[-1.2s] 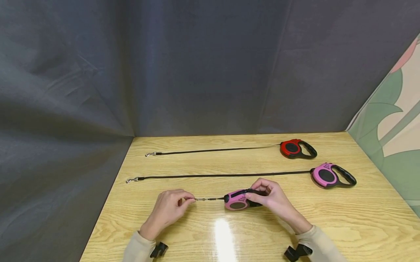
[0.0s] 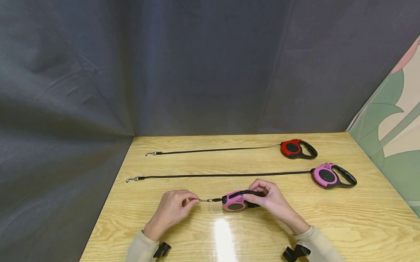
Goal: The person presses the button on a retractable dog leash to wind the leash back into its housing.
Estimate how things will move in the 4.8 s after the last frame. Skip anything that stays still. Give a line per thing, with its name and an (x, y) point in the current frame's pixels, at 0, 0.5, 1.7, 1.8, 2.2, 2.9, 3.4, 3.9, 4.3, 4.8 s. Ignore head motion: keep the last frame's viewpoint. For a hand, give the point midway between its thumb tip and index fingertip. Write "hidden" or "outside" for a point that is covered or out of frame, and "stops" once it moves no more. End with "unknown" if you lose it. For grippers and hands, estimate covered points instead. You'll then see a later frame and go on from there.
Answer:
pink retractable dog leash: (238, 201) (238, 201) (237, 200) (236, 201) (229, 207) (225, 213) (227, 219) stops
left hand: (205, 202) (205, 202) (209, 205) (211, 205) (223, 208) (218, 211) (218, 213) (207, 205) (192, 195) (175, 191)
right hand: (251, 195) (251, 195) (250, 195) (250, 195) (244, 197) (245, 207) (244, 212) (253, 202) (272, 193) (294, 183)

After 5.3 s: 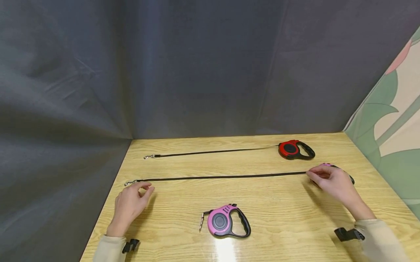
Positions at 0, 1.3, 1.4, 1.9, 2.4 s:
left hand: (157, 186) (138, 184) (137, 184) (131, 187) (131, 188)
right hand: (312, 173) (343, 169) (343, 169) (346, 168) (347, 166)

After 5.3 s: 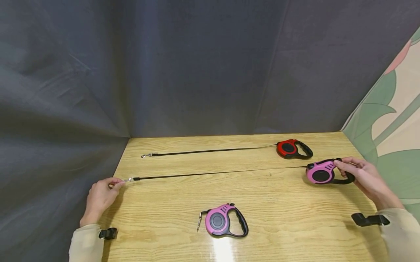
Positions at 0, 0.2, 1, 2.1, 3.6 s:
pink retractable dog leash: (325, 172) (323, 172) (319, 173) (314, 174) (304, 174)
left hand: (127, 184) (127, 184) (128, 184) (130, 183) (135, 183)
right hand: (343, 165) (342, 165) (338, 165) (331, 165) (322, 165)

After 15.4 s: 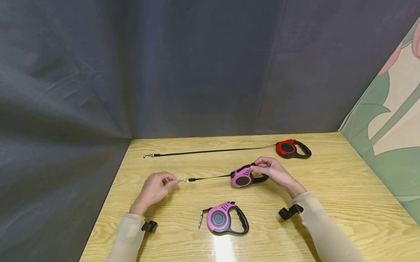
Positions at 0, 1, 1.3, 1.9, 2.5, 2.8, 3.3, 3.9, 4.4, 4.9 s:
pink retractable dog leash: hidden (241, 177) (239, 177) (235, 178) (228, 180) (228, 180) (224, 180) (217, 179) stops

